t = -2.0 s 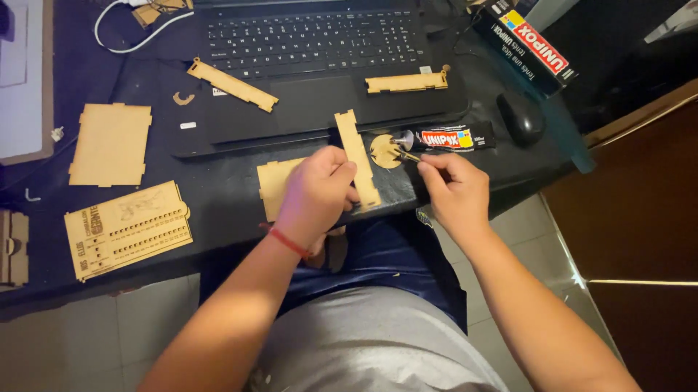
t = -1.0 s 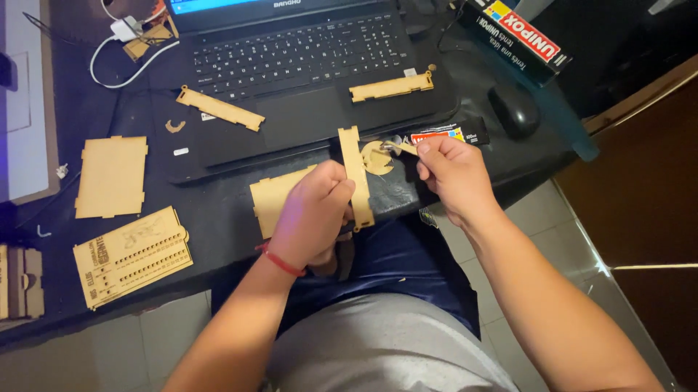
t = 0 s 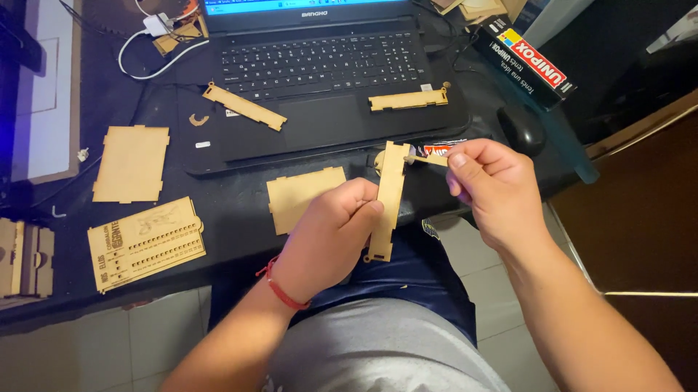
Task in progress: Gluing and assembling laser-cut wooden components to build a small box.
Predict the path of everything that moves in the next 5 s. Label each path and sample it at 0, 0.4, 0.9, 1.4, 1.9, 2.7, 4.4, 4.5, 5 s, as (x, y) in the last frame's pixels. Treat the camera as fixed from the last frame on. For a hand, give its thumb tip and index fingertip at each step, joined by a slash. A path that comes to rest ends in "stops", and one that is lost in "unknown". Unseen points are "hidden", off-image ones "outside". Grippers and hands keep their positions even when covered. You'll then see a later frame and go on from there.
long notched wooden side panel: (388, 201) (390, 204) (391, 211) (392, 212) (392, 214) (396, 218) (384, 202) (389, 196) (398, 187)
small wooden glue applicator stick: (432, 160) (434, 161) (438, 155) (436, 173) (446, 157) (443, 178) (513, 197) (455, 222) (431, 234)
left hand: (374, 202)/(379, 221) (377, 203)/(382, 224) (374, 208)/(382, 228) (377, 210)/(388, 232) (378, 211)/(391, 232) (381, 217)/(395, 231) (369, 210)/(371, 233) (373, 208)/(372, 229) (383, 199)/(380, 221)
right hand: (452, 153)/(443, 157) (453, 154)/(445, 159) (457, 148)/(451, 150) (459, 178)/(459, 173) (464, 162)/(467, 156) (455, 184)/(455, 190) (545, 191)/(558, 202) (473, 222)/(481, 220) (449, 235)/(448, 235)

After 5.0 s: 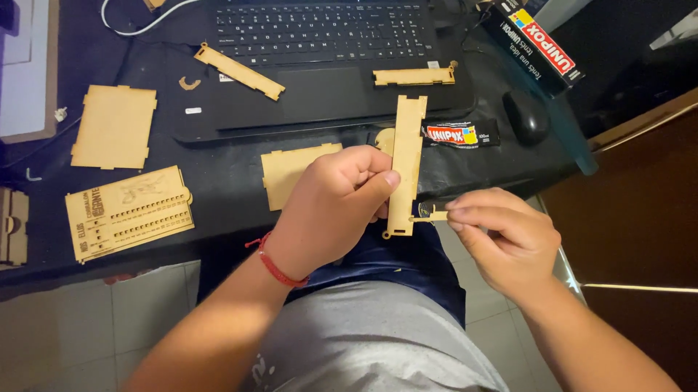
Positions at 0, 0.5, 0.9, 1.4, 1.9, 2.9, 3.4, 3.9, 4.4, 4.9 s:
long notched wooden side panel: (406, 166) (409, 165) (407, 163) (416, 174) (420, 181) (427, 194) (427, 196) (423, 203) (425, 222) (421, 216)
small wooden glue applicator stick: (435, 217) (437, 215) (441, 231) (447, 217) (442, 231) (446, 240) (449, 233) (489, 222) (463, 187) (480, 183)
left hand: (389, 177)/(385, 200) (392, 177)/(383, 202) (391, 174)/(380, 198) (397, 184)/(393, 204) (405, 191)/(405, 210) (413, 200)/(420, 219) (409, 202)/(407, 224) (407, 209)/(401, 231) (406, 227)/(409, 250) (403, 223)/(388, 247)
right hand: (453, 219)/(452, 219) (458, 216)/(454, 221) (459, 228)/(457, 233) (462, 216)/(464, 219) (461, 230)/(455, 225) (475, 242)/(471, 241) (470, 234)/(469, 232) (499, 218)/(500, 216) (478, 191)/(479, 186) (505, 192)/(500, 183)

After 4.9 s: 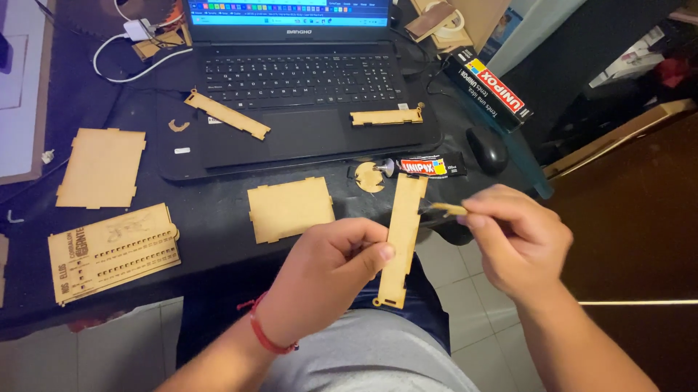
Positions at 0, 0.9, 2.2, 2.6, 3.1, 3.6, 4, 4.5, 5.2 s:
long notched wooden side panel: (401, 241) (406, 244) (354, 181) (354, 180) (352, 182) (354, 182) (377, 203) (384, 213) (386, 219)
small wooden glue applicator stick: (450, 209) (442, 234) (378, 173) (379, 180) (382, 175) (428, 138) (432, 175) (430, 190) (426, 197)
left hand: (385, 248)/(373, 270) (393, 252)/(384, 276) (348, 186)/(351, 198) (348, 186)/(351, 198) (347, 187)/(348, 198) (353, 186)/(349, 201) (367, 205)/(376, 222) (371, 215)/(372, 234) (371, 224)/(363, 250)
right hand: (472, 216)/(468, 208) (460, 233)/(460, 234) (388, 181)/(385, 176) (386, 180)/(383, 179) (400, 172)/(392, 187) (448, 144)/(432, 144) (452, 180)/(449, 168) (451, 196)/(450, 188) (451, 203)/(442, 205)

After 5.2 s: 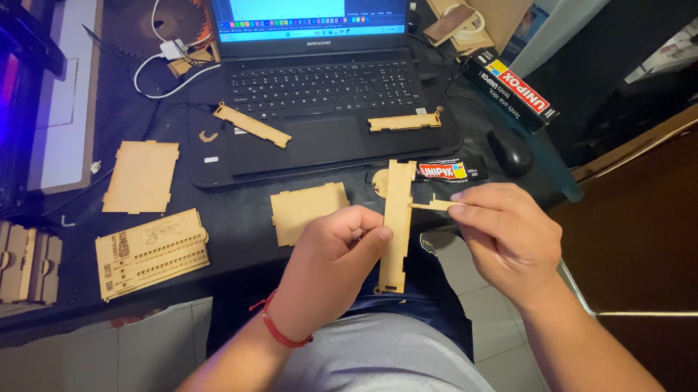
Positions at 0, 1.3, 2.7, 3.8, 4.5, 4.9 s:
long notched wooden side panel: (397, 226) (401, 233) (412, 240) stops
small wooden glue applicator stick: (437, 205) (445, 217) (439, 235) (437, 260) (439, 271) (445, 269)
left hand: (382, 231)/(374, 257) (387, 239)/(382, 265) (403, 238)/(401, 260) (397, 244)/(393, 267) stops
right hand: (462, 211)/(453, 213) (472, 219)/(466, 219) (455, 242)/(456, 239) (464, 262)/(451, 256) (467, 278)/(458, 266) (471, 273)/(464, 267)

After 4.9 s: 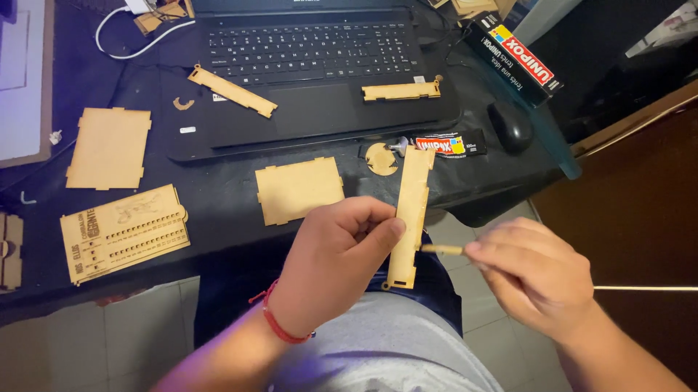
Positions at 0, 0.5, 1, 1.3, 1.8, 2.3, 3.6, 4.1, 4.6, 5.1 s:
long notched wooden side panel: (410, 218) (412, 222) (416, 225) (415, 228) (416, 228) (417, 235) (421, 272) (418, 277) stops
small wooden glue applicator stick: (445, 249) (456, 229) (451, 228) (448, 226) (448, 247) (459, 217) (463, 246) (476, 232) (477, 231) (502, 243)
left hand: (397, 224)/(390, 248) (399, 227)/(393, 252) (402, 229)/(390, 257) (401, 231)/(390, 259) (401, 232)/(390, 259) (401, 238)/(398, 260) (414, 271)/(427, 280) (410, 273)/(420, 284) (414, 277)/(420, 289) (411, 274)/(412, 290)
right hand: (472, 253)/(466, 248) (481, 237)/(468, 225) (478, 238)/(467, 226) (476, 233)/(471, 228) (474, 255)/(469, 251) (483, 218)/(478, 219) (484, 247)/(475, 263) (502, 241)/(489, 229) (507, 238)/(508, 235) (525, 242)/(532, 244)

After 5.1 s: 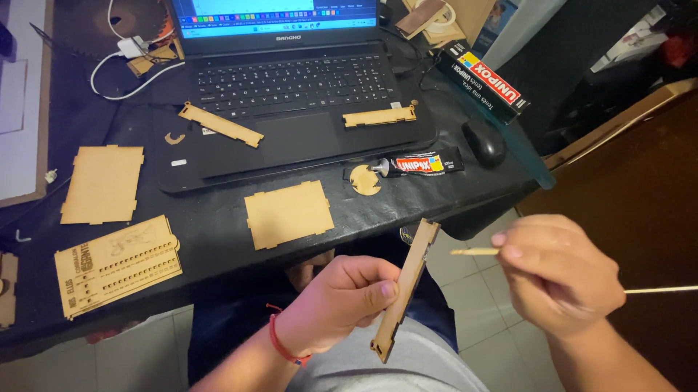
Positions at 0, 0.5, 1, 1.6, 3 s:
long notched wooden side panel: (405, 291) (408, 292) (408, 294) (407, 273) (392, 257)
small wooden glue applicator stick: (478, 252) (451, 250) (451, 254) (474, 245) (423, 298)
left hand: (396, 287)/(398, 302) (397, 290)/(389, 307) (396, 292)/(399, 308) (392, 281)/(385, 302) (383, 260)/(362, 286)
right hand: (498, 249)/(504, 251) (469, 256)/(473, 252) (470, 252)/(474, 252) (494, 257)/(497, 246) (443, 299)/(435, 288)

